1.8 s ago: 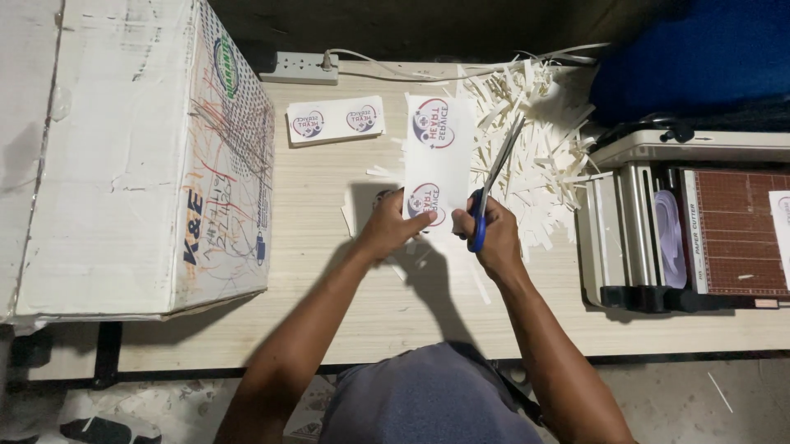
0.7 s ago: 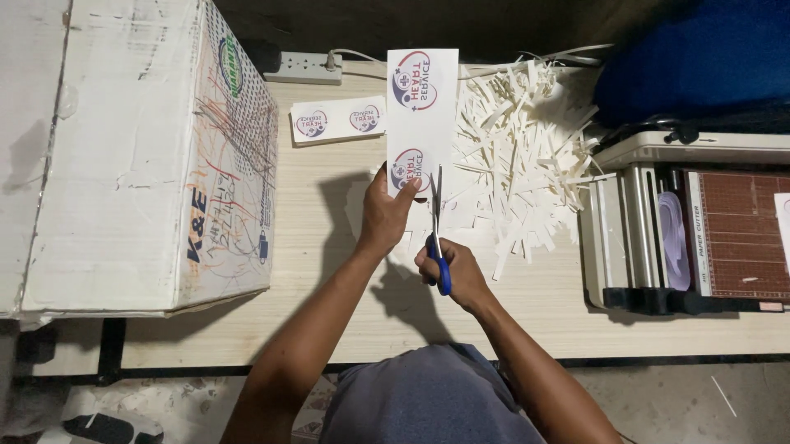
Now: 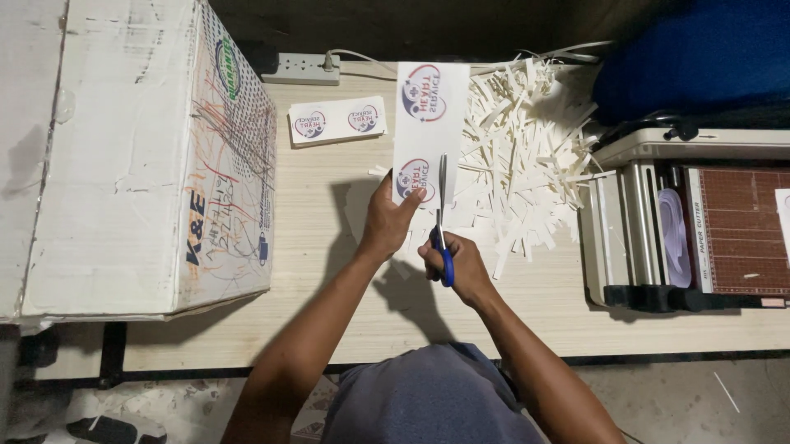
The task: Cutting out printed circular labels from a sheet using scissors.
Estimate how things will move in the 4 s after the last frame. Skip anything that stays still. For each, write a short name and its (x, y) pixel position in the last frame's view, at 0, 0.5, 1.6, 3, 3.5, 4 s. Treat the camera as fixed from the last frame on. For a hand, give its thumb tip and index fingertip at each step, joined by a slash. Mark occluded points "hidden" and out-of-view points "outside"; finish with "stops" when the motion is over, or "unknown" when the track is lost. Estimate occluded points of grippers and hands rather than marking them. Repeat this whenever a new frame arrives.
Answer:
blue-handled scissors: (441, 226) (445, 217) (453, 207) (482, 196) (476, 218) (466, 228)
white paper strip with two round logos: (430, 133) (433, 140) (436, 156) (440, 170) (414, 225) (329, 108)
left hand: (423, 188)/(419, 175) (430, 195)/(424, 185) (433, 209)/(430, 194) (441, 221)/(440, 203) (384, 204)/(385, 199) (309, 132)/(307, 128)
right hand: (419, 249)/(426, 256) (421, 241)/(429, 251) (430, 227)/(434, 241) (448, 218)/(456, 224) (460, 245)/(464, 248) (467, 256)/(476, 250)

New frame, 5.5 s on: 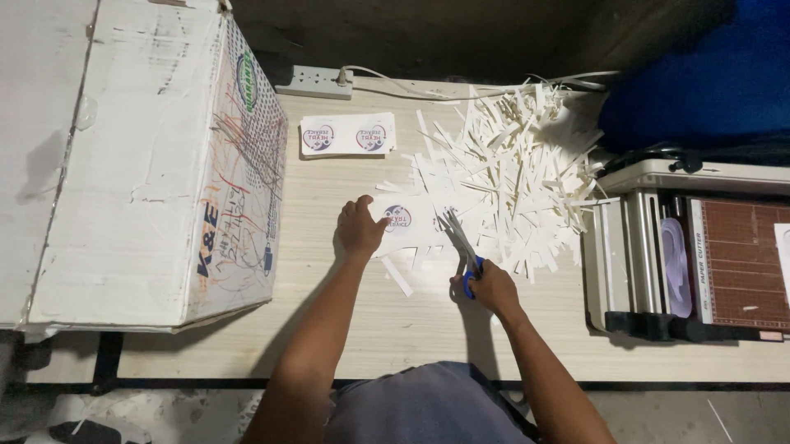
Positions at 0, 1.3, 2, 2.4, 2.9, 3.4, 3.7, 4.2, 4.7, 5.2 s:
blue-handled scissors: (467, 253) (470, 251) (519, 203) (494, 204) (444, 254) (448, 250) stops
white paper strip with two round logos: (418, 220) (471, 189) (467, 200) (413, 219) (385, 201) (392, 204) (395, 204) (399, 199) (400, 202) (405, 205)
left hand: (390, 220)/(371, 199) (398, 180)/(395, 171) (337, 174)/(375, 173) (440, 223)/(439, 212) (424, 198)/(420, 197) (430, 199)/(426, 197) (431, 198)/(426, 196) (433, 197)/(429, 195) (434, 200)/(432, 195) (434, 203)/(431, 195)
right hand: (469, 280)/(480, 275) (465, 274)/(478, 272) (486, 222)/(491, 224) (463, 227)/(469, 228) (423, 282)/(427, 278) (426, 275)/(430, 279) (427, 274)/(431, 278) stops

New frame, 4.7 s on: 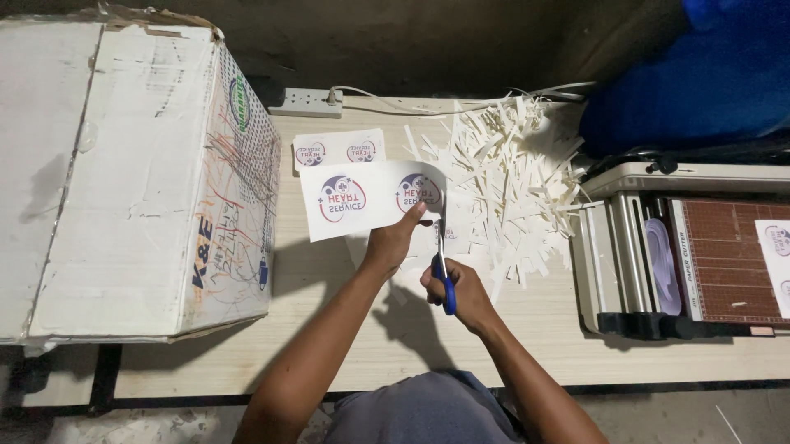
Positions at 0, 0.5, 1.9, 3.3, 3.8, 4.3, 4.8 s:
blue-handled scissors: (443, 253) (443, 253) (478, 221) (434, 258) (441, 249) (443, 245) (450, 239)
white paper strip with two round logos: (377, 199) (379, 200) (429, 192) (408, 161) (421, 168) (419, 174) (426, 187)
left hand: (422, 207)/(421, 203) (422, 210)/(420, 203) (423, 242)/(422, 244) (416, 206)/(410, 193) (422, 217)/(418, 201) (426, 220)/(420, 203) (430, 233)/(426, 217)
right hand: (422, 278)/(426, 283) (424, 277)/(427, 283) (449, 243)/(456, 249) (416, 282)/(422, 290) (419, 271)/(425, 280) (422, 268)/(427, 280) (427, 258)/(431, 271)

